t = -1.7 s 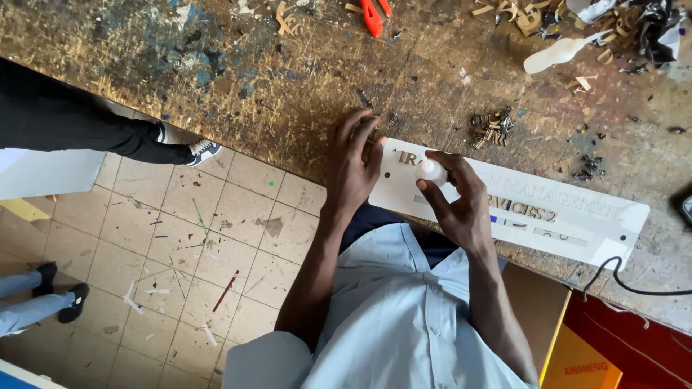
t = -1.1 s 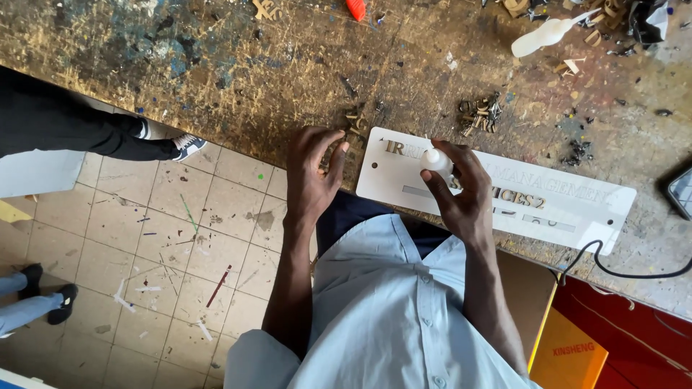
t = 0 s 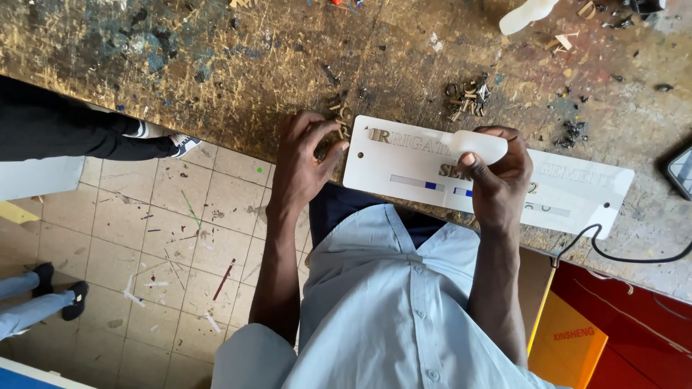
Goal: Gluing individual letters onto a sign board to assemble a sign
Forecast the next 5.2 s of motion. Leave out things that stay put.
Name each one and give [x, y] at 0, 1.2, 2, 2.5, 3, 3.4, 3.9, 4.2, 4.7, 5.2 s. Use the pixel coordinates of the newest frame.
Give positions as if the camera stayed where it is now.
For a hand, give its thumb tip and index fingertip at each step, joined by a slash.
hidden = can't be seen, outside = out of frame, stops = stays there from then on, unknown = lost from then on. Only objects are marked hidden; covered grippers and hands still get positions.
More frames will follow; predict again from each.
small translucent glue bottle with nozzle: [476, 147] [474, 147] [463, 146] [462, 144] [462, 144] [459, 145] [459, 144] [459, 145] [456, 147] [462, 147]
gold letter R: [343, 132] [366, 135] [373, 140] [371, 138] stops
left hand: [346, 141]/[338, 130] [364, 145]/[368, 126] [372, 147]/[373, 130] [371, 146]/[371, 130] stops
right hand: [465, 154]/[482, 136] [471, 154]/[482, 136] [460, 149]/[471, 135] [458, 147]/[471, 135] [457, 147]/[470, 135] [455, 148]/[469, 138] [455, 148]/[468, 138] [454, 148]/[467, 138] [451, 152]/[464, 142] [459, 150]/[471, 140]

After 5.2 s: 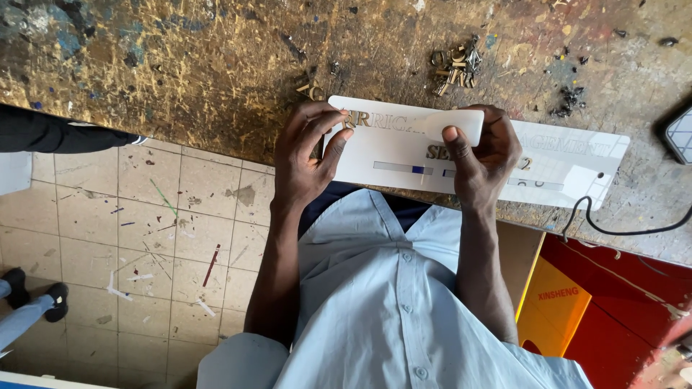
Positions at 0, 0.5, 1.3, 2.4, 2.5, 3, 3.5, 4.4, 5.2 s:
small translucent glue bottle with nozzle: [453, 126] [455, 129] [458, 124] [401, 54] [394, 50] stops
gold letter R: [348, 120] [348, 119] [350, 119] [372, 129] [373, 127] [382, 126] [384, 124] [374, 121] [377, 122]
left hand: [349, 128]/[348, 111] [350, 128]/[349, 112] [350, 127]/[350, 110] [372, 133]/[372, 119] [374, 131]/[374, 117] [380, 135]/[384, 100] [371, 133]/[380, 96] [365, 129]/[373, 98] [368, 128]/[376, 98]
right hand: [450, 130]/[462, 116] [450, 133]/[463, 119] [455, 126]/[466, 114] [395, 74]/[416, 28] [388, 68]/[410, 24] [394, 136]/[390, 121] [393, 130]/[389, 120] [389, 127]/[383, 117] [389, 126]/[386, 127]

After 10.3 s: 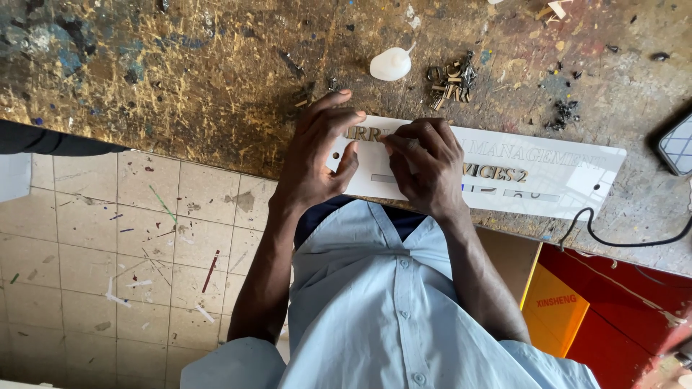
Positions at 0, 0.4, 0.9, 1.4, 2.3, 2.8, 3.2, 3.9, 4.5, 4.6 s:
small translucent glue bottle with nozzle: [390, 64] [390, 64] [390, 64] [390, 64] [390, 64] [390, 64] [390, 64] [435, 89] [465, 141] [459, 145]
gold letter I: hidden hidden hidden hidden [352, 163] [371, 169] [372, 175] [362, 156] [373, 146] [373, 147]
left hand: [352, 143]/[363, 117] [303, 128]/[318, 120] [344, 174]/[346, 169] [250, 130]/[231, 111] [349, 174]/[347, 152] [360, 180]/[367, 155] [367, 184]/[371, 169] [358, 167]/[356, 152] [371, 152]/[371, 140] [369, 152]/[371, 141]
right hand: [398, 143]/[383, 141] [406, 139]/[397, 134] [415, 169]/[395, 151] [401, 168]/[387, 156] [355, 173]/[355, 157] [376, 177]/[375, 163] [376, 183]/[373, 169] [435, 104]/[442, 63] [460, 144]/[469, 129] [454, 146]/[465, 130]

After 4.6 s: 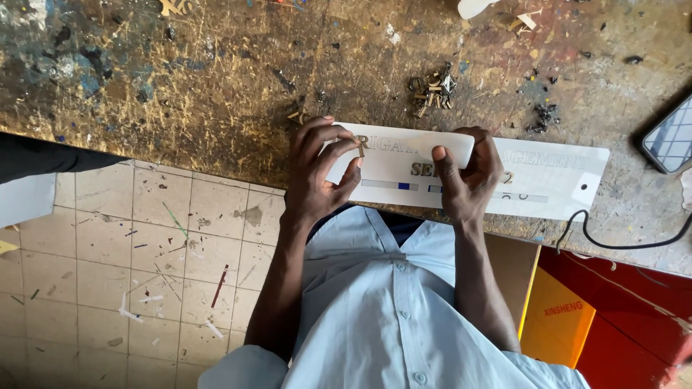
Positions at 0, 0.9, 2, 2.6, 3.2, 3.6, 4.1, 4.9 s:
small translucent glue bottle with nozzle: [446, 149] [442, 151] [440, 151] [439, 156] [455, 151] [461, 114] [368, 70] [368, 68]
gold letter I: [361, 151] [362, 148] [362, 148] [362, 150] [361, 150] [369, 150] [365, 150] [382, 148]
left hand: [359, 157]/[359, 146] [359, 155]/[359, 141] [360, 156]/[361, 142] [359, 156]/[361, 142] [359, 156]/[361, 143] [365, 157]/[366, 146] [361, 156]/[363, 145] [375, 158]/[378, 147]
right hand: [438, 149]/[449, 135] [435, 149]/[446, 142] [435, 150]/[447, 143] [434, 155]/[444, 147] [451, 154]/[461, 141] [453, 126]/[469, 97] [364, 84]/[373, 55] [391, 149]/[385, 143]

